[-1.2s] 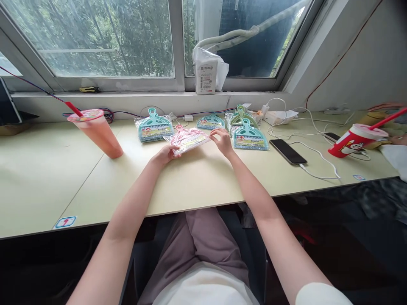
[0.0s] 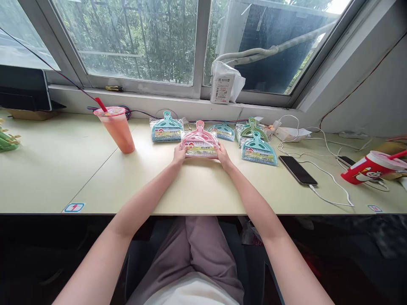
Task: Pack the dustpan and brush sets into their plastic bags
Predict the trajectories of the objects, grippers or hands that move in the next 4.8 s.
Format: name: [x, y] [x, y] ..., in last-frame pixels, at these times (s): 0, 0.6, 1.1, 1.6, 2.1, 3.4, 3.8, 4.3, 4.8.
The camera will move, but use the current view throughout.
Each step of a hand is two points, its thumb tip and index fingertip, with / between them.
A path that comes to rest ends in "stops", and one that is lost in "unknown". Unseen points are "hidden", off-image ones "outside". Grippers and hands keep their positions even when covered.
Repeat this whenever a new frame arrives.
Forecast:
pink dustpan and brush set in bag: [200, 142] [206, 141] [193, 136] [167, 131] [166, 132] [165, 129] [164, 129] [163, 132] [163, 132]
teal dustpan: [223, 130] [223, 130] [223, 130] [223, 130] [223, 130] [223, 130] [223, 130] [223, 130] [212, 131]
small teal brush: [223, 131] [223, 131] [223, 131] [223, 131] [223, 131] [223, 131] [223, 131] [223, 131] [211, 132]
clear plastic bag: [223, 130] [223, 130] [223, 130] [223, 130] [223, 130] [223, 130] [223, 130] [223, 130] [212, 131]
colorful paper label card: [224, 136] [224, 136] [224, 136] [224, 136] [224, 136] [224, 136] [224, 136] [224, 136] [208, 135]
left hand: [191, 145]/[189, 142] [199, 149]/[193, 138] [177, 143]/[177, 140] [156, 138]/[148, 133] [172, 141]/[175, 142] [155, 137]/[159, 137] [169, 141]/[171, 143] [171, 142]/[173, 145] [171, 138]/[174, 140]
right hand: [212, 145]/[213, 140] [212, 150]/[220, 142] [201, 147]/[202, 144] [179, 136]/[182, 130] [177, 136]/[180, 129] [177, 141]/[173, 141] [174, 141]/[171, 142] [203, 132]/[206, 124] [210, 140]/[213, 134]

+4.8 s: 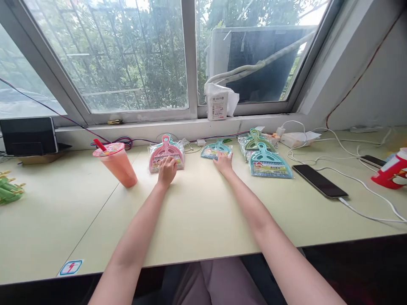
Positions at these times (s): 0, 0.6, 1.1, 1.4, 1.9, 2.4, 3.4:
teal dustpan: [216, 149] [217, 168] [214, 168] [215, 169] [209, 156] [215, 159] [219, 160]
small teal brush: [216, 150] [217, 169] [214, 169] [215, 170] [211, 158] [217, 161] [221, 162]
clear plastic bag: [216, 149] [217, 168] [214, 168] [215, 169] [212, 155] [218, 159] [222, 160]
colorful paper label card: [212, 154] [211, 174] [209, 176] [209, 177] [214, 167] [222, 169] [226, 170]
left hand: [175, 163]/[179, 165] [198, 168]/[195, 173] [200, 173]/[197, 173] [202, 173]/[202, 169] [202, 169]/[200, 158] [209, 169]/[206, 163] [208, 164]/[211, 164]
right hand: [215, 159]/[217, 151] [215, 183]/[213, 182] [218, 181]/[207, 179] [219, 180]/[212, 184] [222, 168]/[222, 170] [228, 164]/[230, 162] [225, 168]/[230, 163]

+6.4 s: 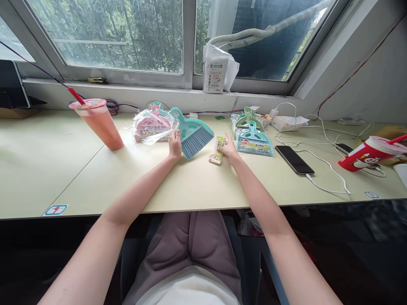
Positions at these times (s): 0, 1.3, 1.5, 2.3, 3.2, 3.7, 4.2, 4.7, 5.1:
teal dustpan: [193, 130] [207, 140] [195, 128] [188, 154] [188, 153] [188, 153] [188, 153] [189, 154] [187, 150]
small teal brush: [194, 137] [208, 145] [212, 141] [223, 157] stops
left hand: [178, 128]/[182, 129] [206, 144]/[208, 133] [179, 124]/[183, 123] [183, 144]/[182, 143] [183, 141]/[183, 143] [182, 141]/[183, 143] [183, 141]/[183, 143] [183, 141]/[183, 143] [182, 138]/[181, 141]
right hand: [216, 149]/[222, 133] [206, 136]/[216, 132] [208, 134]/[216, 138] [225, 145]/[224, 145] [225, 140]/[224, 141] [227, 140]/[223, 141] [228, 141]/[224, 141] [229, 150]/[224, 149] [221, 145]/[219, 142]

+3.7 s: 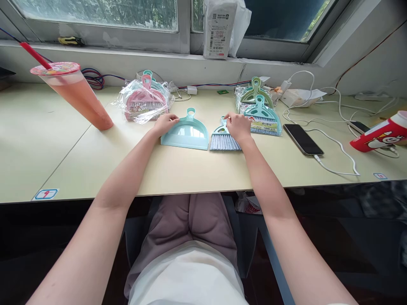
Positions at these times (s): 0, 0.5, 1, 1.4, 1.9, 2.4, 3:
teal dustpan: [186, 133] [186, 133] [187, 134] [185, 130] [197, 137] [204, 141] [204, 141]
small teal brush: [225, 138] [225, 138] [226, 139] [223, 138] [206, 138] [204, 142] [204, 142]
left hand: [179, 120]/[180, 122] [180, 120]/[180, 122] [180, 120]/[180, 122] [178, 116]/[178, 120] [198, 118]/[196, 127] [202, 125]/[195, 126] [202, 124]/[196, 124]
right hand: [230, 118]/[225, 120] [231, 119]/[226, 119] [231, 130]/[226, 129] [222, 123]/[221, 120] [208, 124]/[211, 121] [204, 124]/[206, 123] [204, 126]/[207, 127]

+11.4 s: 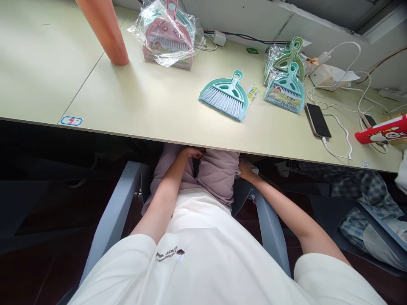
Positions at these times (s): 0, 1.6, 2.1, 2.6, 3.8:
teal dustpan: [225, 96] [225, 96] [225, 96] [225, 96] [211, 73]
small teal brush: [225, 98] [225, 98] [225, 98] [225, 98] [211, 77]
colorful paper label card: [252, 93] [252, 93] [252, 93] hidden [237, 94]

